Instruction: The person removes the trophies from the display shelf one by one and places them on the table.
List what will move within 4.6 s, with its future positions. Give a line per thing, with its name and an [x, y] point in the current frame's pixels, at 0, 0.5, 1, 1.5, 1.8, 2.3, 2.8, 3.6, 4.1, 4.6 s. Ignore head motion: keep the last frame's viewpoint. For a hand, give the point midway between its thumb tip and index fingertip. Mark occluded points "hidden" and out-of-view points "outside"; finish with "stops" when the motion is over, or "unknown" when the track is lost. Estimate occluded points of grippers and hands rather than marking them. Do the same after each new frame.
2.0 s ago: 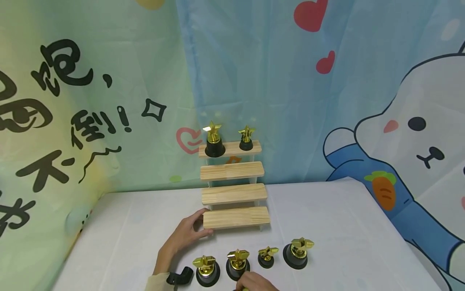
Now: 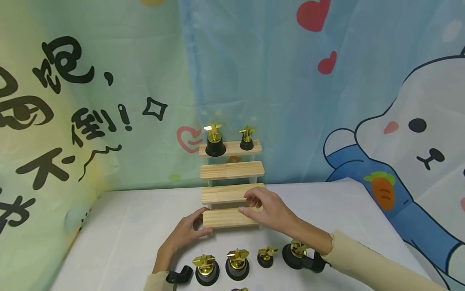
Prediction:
small gold star trophy: [247, 139] [247, 139] [247, 139] [247, 139] [247, 139] [247, 138] [248, 140] [247, 160] [243, 184] [248, 206]
right hand: [251, 202] [259, 175] [265, 151] [258, 145] [256, 144] [255, 142] [255, 144] [254, 165] [251, 189] [256, 211]

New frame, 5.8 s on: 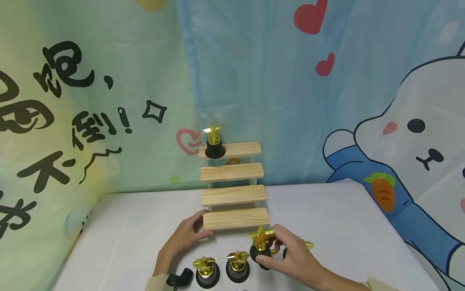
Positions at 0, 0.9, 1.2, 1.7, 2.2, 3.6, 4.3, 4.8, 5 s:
small gold star trophy: [260, 245] [269, 272] [269, 282] [268, 284] stops
right hand: [266, 242] [275, 266] [277, 275] [277, 278] [277, 278] [282, 263] [273, 257] [270, 210] [265, 194]

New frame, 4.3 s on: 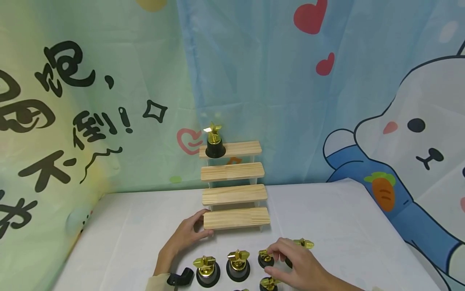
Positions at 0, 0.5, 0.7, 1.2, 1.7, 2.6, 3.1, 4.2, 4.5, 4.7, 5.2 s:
large gold star trophy: [215, 143] [215, 143] [215, 143] [215, 143] [215, 143] [215, 142] [215, 142] [219, 154] [220, 167] [220, 177] [212, 219]
right hand: [273, 256] [270, 210] [265, 194] [263, 174] [251, 164] [229, 145] [224, 146] [227, 157] [228, 171] [229, 181] [221, 219]

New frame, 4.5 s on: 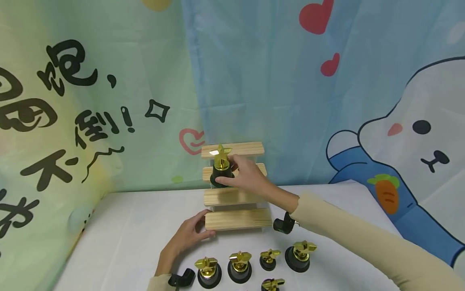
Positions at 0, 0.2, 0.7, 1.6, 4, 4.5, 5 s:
large gold star trophy: [222, 167] [223, 178] [214, 220] [248, 238] hidden hidden hidden
right hand: [230, 171] [231, 182] [223, 220] [255, 236] unknown

